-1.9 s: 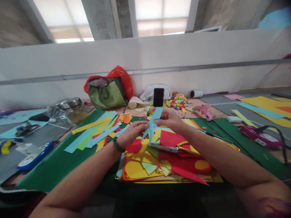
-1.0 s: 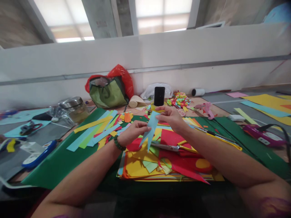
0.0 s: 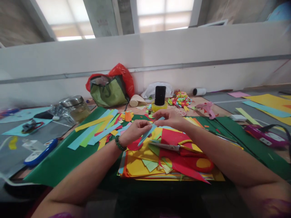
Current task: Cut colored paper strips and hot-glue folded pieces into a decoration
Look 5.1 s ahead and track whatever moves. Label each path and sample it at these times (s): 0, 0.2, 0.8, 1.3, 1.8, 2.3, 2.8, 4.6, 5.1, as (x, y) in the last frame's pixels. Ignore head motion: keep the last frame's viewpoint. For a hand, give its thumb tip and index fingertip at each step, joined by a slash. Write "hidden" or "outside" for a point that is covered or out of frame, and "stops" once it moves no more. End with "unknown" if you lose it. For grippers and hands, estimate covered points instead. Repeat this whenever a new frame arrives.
light blue notched paper strip: (151, 130) (150, 130) (149, 140) (148, 127) (148, 118) (146, 116) (143, 119) (137, 115) (135, 114)
scissors with red and yellow handles: (177, 148) (177, 148) (177, 148) (177, 148) (177, 148) (177, 148) (177, 148) (194, 137) (181, 128)
left hand: (156, 126)/(151, 131) (156, 129)/(151, 131) (156, 135)/(154, 139) (150, 122)/(152, 123) (151, 120)/(151, 123) (143, 113)/(141, 116) (151, 120)/(150, 122) (146, 117)/(147, 117) (145, 116)/(144, 117)
right hand: (155, 122)/(153, 118) (155, 124)/(156, 122) (157, 131)/(157, 129) (156, 128)/(156, 126) (151, 119)/(152, 123) (153, 126)/(158, 128) (151, 125)/(156, 128) (200, 142)/(192, 129) unknown

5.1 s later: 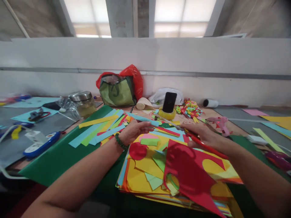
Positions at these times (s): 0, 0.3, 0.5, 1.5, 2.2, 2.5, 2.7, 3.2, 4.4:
scissors with red and yellow handles: (195, 144) (186, 137) (186, 136) (184, 139) stops

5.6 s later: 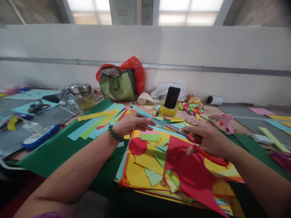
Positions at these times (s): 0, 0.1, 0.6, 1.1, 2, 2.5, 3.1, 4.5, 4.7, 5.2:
light blue notched paper strip: (147, 116) (147, 115) (148, 117) (148, 117) (148, 118) (149, 118) (157, 126) stops
left hand: (156, 121)/(153, 122) (156, 121)/(153, 123) (156, 123)/(155, 124) (154, 121)/(152, 123) (156, 123)/(153, 123) (155, 122)/(153, 122) (158, 128)/(157, 129) (156, 122)/(152, 125) stops

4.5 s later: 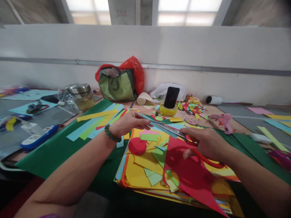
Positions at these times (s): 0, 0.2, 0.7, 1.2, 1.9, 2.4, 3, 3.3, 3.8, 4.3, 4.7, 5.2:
light blue notched paper strip: (157, 125) (157, 125) (157, 125) (158, 126) (160, 129) (162, 130) (167, 136) (167, 137) (167, 137) (166, 139) (161, 150) (133, 132)
scissors with red and yellow handles: (183, 137) (183, 137) (182, 137) (182, 136) (182, 137) (182, 137) (181, 138) (181, 139) (181, 138) (181, 139) (184, 134) (176, 148)
thin light blue paper sliver: hidden hidden hidden hidden hidden hidden hidden hidden (150, 118) (148, 120) (153, 111) (150, 129)
left hand: (155, 122)/(151, 125) (155, 123)/(151, 125) (155, 123)/(151, 126) (155, 123)/(152, 127) (156, 126)/(153, 128) (156, 127)/(154, 130) (155, 131)/(156, 133) (156, 131)/(157, 132) (157, 131)/(156, 133) (155, 132)/(155, 133) (157, 136)/(154, 136) (147, 123)/(143, 128)
right hand: (179, 153)/(178, 133) (179, 152)/(178, 133) (179, 153)/(177, 133) (178, 151)/(178, 133) (178, 154)/(176, 133) (178, 151)/(177, 134) (176, 157)/(176, 135) (176, 155)/(175, 135) (175, 153)/(176, 136) (177, 158)/(176, 136) (178, 144)/(180, 133) (188, 153)/(179, 149)

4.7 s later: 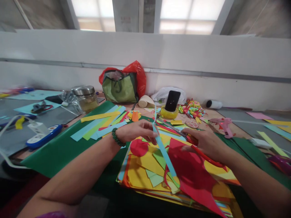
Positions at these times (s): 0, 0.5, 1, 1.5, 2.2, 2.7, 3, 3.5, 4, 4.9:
light blue notched paper strip: (164, 151) (137, 132) (146, 150) (139, 144) (143, 152) (155, 118) (152, 124) (159, 128) stops
scissors with red and yellow handles: (186, 136) (177, 150) stops
thin light blue paper sliver: (156, 113) (153, 130) (162, 138) hidden hidden hidden hidden hidden hidden hidden
left hand: (159, 137)/(156, 137) (151, 125)/(146, 129) (160, 142)/(158, 140) (152, 136)/(149, 136) (156, 139)/(150, 140) (154, 113)/(150, 114) (154, 117)/(155, 121) (162, 137)/(158, 137) (152, 132)/(153, 134) (161, 132)/(159, 135)
right hand: (180, 146)/(181, 136) (189, 155)/(180, 152) (159, 130)/(160, 130) (170, 122)/(170, 119) (171, 122)/(167, 116) (163, 122)/(161, 126) (164, 122)/(166, 130) (162, 130)/(160, 124) (169, 120)/(169, 111) (162, 121)/(164, 112)

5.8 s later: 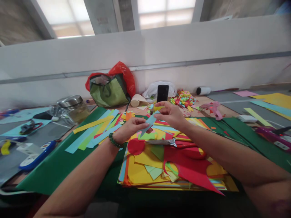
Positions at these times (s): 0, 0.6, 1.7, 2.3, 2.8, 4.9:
light blue notched paper strip: (149, 123) (138, 114) (138, 116) (137, 117) (132, 120) (135, 119)
layered red and yellow paper strips: (161, 124) (159, 123) (158, 120) (139, 120) (135, 121) (136, 122)
left hand: (152, 125)/(151, 128) (142, 116)/(138, 117) (143, 116)/(141, 120) (140, 122)/(137, 118) (129, 115)/(127, 112) (129, 120)/(126, 123)
right hand: (153, 115)/(154, 108) (167, 127)/(165, 123) (165, 120)/(164, 119) (142, 113)/(141, 113) (138, 114)/(138, 112) unknown

